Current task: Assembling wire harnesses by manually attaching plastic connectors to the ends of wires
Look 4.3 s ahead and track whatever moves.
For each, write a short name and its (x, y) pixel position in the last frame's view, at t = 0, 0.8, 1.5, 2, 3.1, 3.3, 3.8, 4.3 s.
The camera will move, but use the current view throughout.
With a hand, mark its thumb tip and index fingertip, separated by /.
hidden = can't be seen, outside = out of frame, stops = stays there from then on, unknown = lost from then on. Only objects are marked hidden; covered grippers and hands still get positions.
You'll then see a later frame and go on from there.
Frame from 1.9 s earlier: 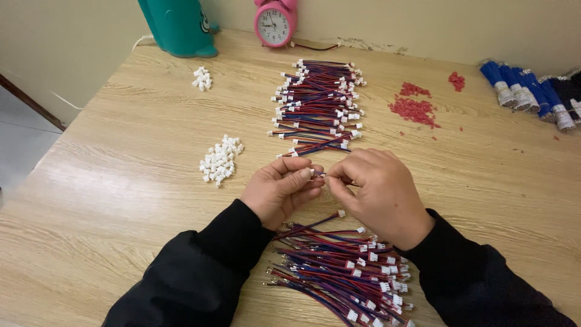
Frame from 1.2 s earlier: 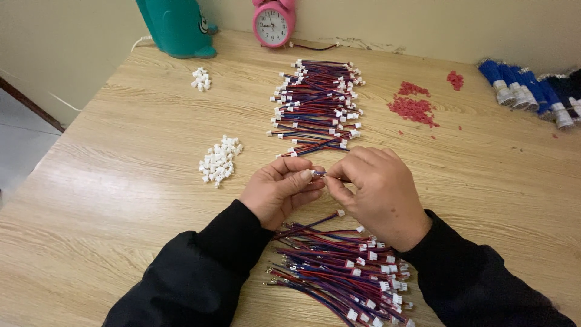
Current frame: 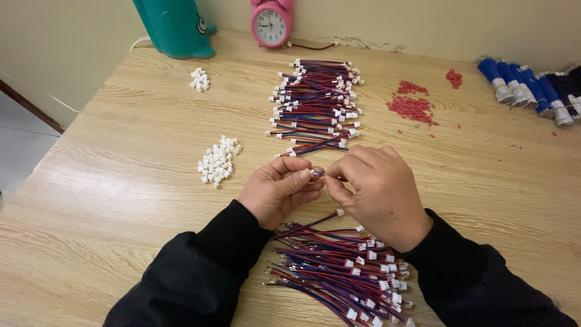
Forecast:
right hand: (331, 175)/(334, 179) (330, 174)/(335, 182) (331, 175)/(335, 182) (332, 176)/(336, 181) (323, 179)/(325, 176) (328, 176)/(327, 177) (327, 177)/(328, 183) (324, 174)/(318, 165)

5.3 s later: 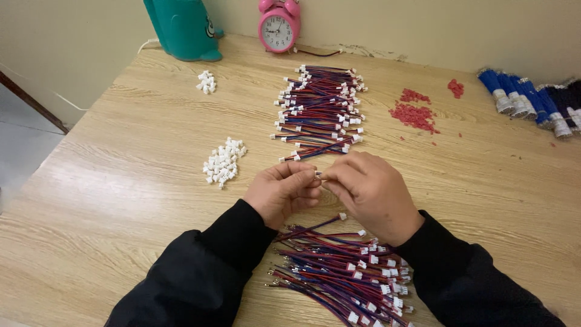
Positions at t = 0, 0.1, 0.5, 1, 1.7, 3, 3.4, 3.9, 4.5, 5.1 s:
red and blue wire harness: (340, 180) (340, 180) (343, 178) (344, 175) (346, 177) (339, 169) (308, 118) (308, 118) (307, 116) hidden
white plastic connector: (316, 174) (315, 173) (311, 171) (314, 172) (316, 174) (319, 163) (311, 98) (311, 98) (309, 94) hidden
red and blue wire harness: (312, 229) (312, 229) (312, 229) (312, 229) (312, 229) (312, 229) (310, 226) (315, 200) (312, 195) (301, 178)
left hand: (313, 175)/(314, 171) (314, 176)/(314, 173) (311, 172)/(309, 168) (313, 176)/(315, 169) (311, 177)/(315, 170) (314, 167)/(314, 160) (308, 168)/(312, 151) (330, 192)/(334, 191) (329, 190)/(324, 199) (314, 171)/(316, 173)
right hand: (327, 179)/(327, 177) (326, 180)/(329, 178) (322, 185)/(321, 185) (331, 177)/(333, 178) (331, 178)/(335, 181) (331, 174)/(326, 170) (335, 214)/(340, 208) (341, 196)/(339, 188) (310, 124)/(304, 123) (323, 124)/(319, 120)

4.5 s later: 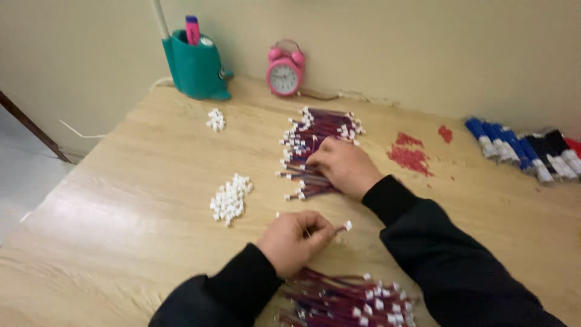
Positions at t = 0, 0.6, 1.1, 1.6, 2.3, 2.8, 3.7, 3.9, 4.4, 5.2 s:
red and blue wire harness: (318, 236) (307, 218) (344, 208) (325, 214) (332, 211) (333, 214) (340, 220) stops
white plastic connector: hidden hidden hidden hidden hidden hidden hidden hidden (271, 210) (299, 219)
left hand: (334, 231)/(329, 239) (318, 211)/(320, 213) (308, 211)/(310, 213) (310, 211)/(313, 208) (310, 204)/(310, 206) (314, 208)/(314, 204) (271, 226)/(276, 214) (280, 216)/(277, 213) (266, 212)/(271, 200) (298, 219)/(298, 212)
right hand: (314, 164)/(308, 163) (330, 168)/(324, 163) (378, 189)/(378, 206) (323, 213)/(320, 215) (326, 206)/(325, 213) (327, 214)/(319, 208) (322, 213)/(319, 215) stops

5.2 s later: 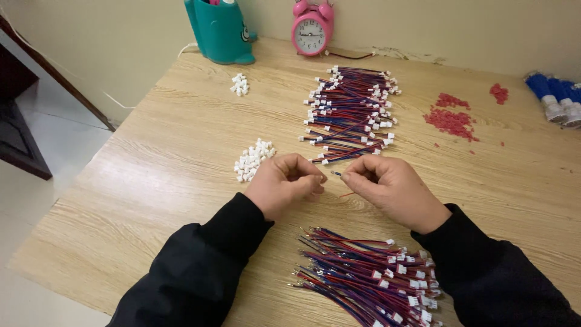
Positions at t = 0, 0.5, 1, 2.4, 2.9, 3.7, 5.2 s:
red and blue wire harness: (368, 181) (363, 183) (363, 184) (362, 188) (361, 184) (360, 180) (359, 156)
white plastic connector: (322, 183) (327, 178) (328, 180) (332, 184) (321, 172) (326, 175) (327, 164)
left hand: (321, 182)/(322, 176) (321, 178)/(328, 171) (322, 179)/(329, 173) (329, 183)/(333, 179) (319, 171)/(323, 162) (321, 176)/(323, 165) (331, 174)/(326, 147)
right hand: (347, 178)/(345, 180) (342, 183)/(341, 186) (344, 182)/(344, 188) (341, 181)/(340, 186) (330, 183)/(326, 189) (340, 177)/(346, 181) (380, 239)/(384, 236)

